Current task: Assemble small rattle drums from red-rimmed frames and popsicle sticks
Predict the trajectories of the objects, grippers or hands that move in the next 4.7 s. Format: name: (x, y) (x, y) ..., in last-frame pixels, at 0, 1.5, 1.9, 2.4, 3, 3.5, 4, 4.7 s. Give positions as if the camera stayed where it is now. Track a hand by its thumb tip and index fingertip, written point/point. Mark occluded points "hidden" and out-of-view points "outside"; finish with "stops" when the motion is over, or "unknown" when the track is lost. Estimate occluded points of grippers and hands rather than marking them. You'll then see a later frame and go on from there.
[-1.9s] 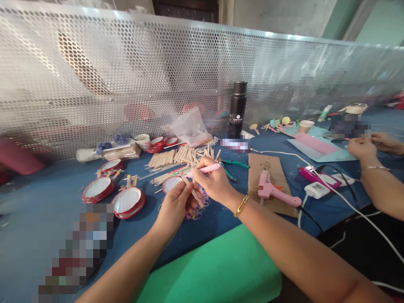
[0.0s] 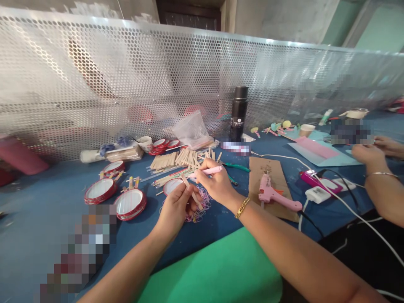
wooden popsicle stick: (193, 193) (193, 193) (193, 193) (194, 194) (194, 197) (194, 202) stops
left hand: (196, 185)/(198, 195) (196, 184)/(199, 196) (197, 185)/(199, 195) (198, 186)/(200, 195) (198, 187)/(201, 194) (198, 194)/(203, 202) (196, 194)/(201, 204) (196, 194)/(201, 206)
right hand: (195, 172)/(201, 179) (196, 171)/(201, 178) (195, 171)/(201, 178) (195, 172)/(200, 178) (200, 168)/(203, 171) (198, 171)/(202, 177) (197, 175)/(201, 183) (196, 175)/(201, 182)

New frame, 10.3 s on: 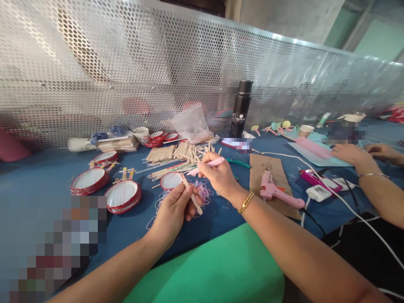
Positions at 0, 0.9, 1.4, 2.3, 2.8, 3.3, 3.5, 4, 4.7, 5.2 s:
pink marker pen: (206, 167) (203, 164) (209, 155) (209, 155) (209, 154) (210, 154) (211, 155) (211, 155) (209, 156) (209, 159)
wooden popsicle stick: (191, 194) (194, 189) (200, 177) (200, 179) (202, 179) (199, 180) (199, 180) (200, 181) (198, 178) (198, 183)
left hand: (197, 185)/(199, 194) (201, 182)/(201, 192) (207, 168)/(204, 177) (206, 171)/(204, 179) (210, 171)/(204, 180) (206, 172)/(202, 181) (207, 172)/(202, 182) (208, 171)/(203, 181) (205, 171)/(202, 181) (205, 175)/(202, 183)
right hand: (197, 165)/(203, 172) (196, 164)/(199, 169) (202, 153)/(204, 158) (202, 154)/(204, 163) (202, 153)/(206, 163) (203, 153)/(207, 163) (204, 154)/(208, 162) (203, 153)/(208, 159) (202, 154)/(207, 159) (201, 156)/(206, 163)

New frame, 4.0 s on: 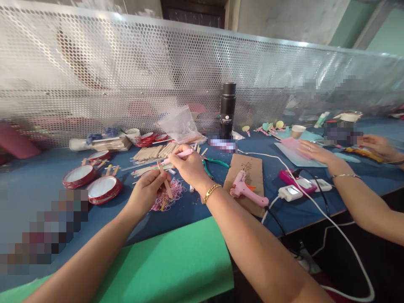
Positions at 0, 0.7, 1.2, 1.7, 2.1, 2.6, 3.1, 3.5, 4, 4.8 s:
pink marker pen: (177, 157) (176, 157) (175, 160) (177, 159) (169, 165) (173, 163) (171, 163) (170, 162) (173, 162) (175, 159)
wooden popsicle stick: (165, 180) (163, 178) (163, 182) (158, 185) stops
left hand: (171, 171)/(170, 181) (170, 171)/(169, 181) (169, 175)/(170, 182) (162, 179)/(166, 189) (163, 180)/(169, 187) (164, 180)/(168, 191) stops
right hand: (170, 155)/(174, 160) (168, 155)/(173, 160) (167, 158)/(173, 164) (168, 157)/(173, 163) (162, 163)/(166, 170) (164, 160)/(169, 168) (163, 160)/(168, 166) (164, 159)/(169, 166) stops

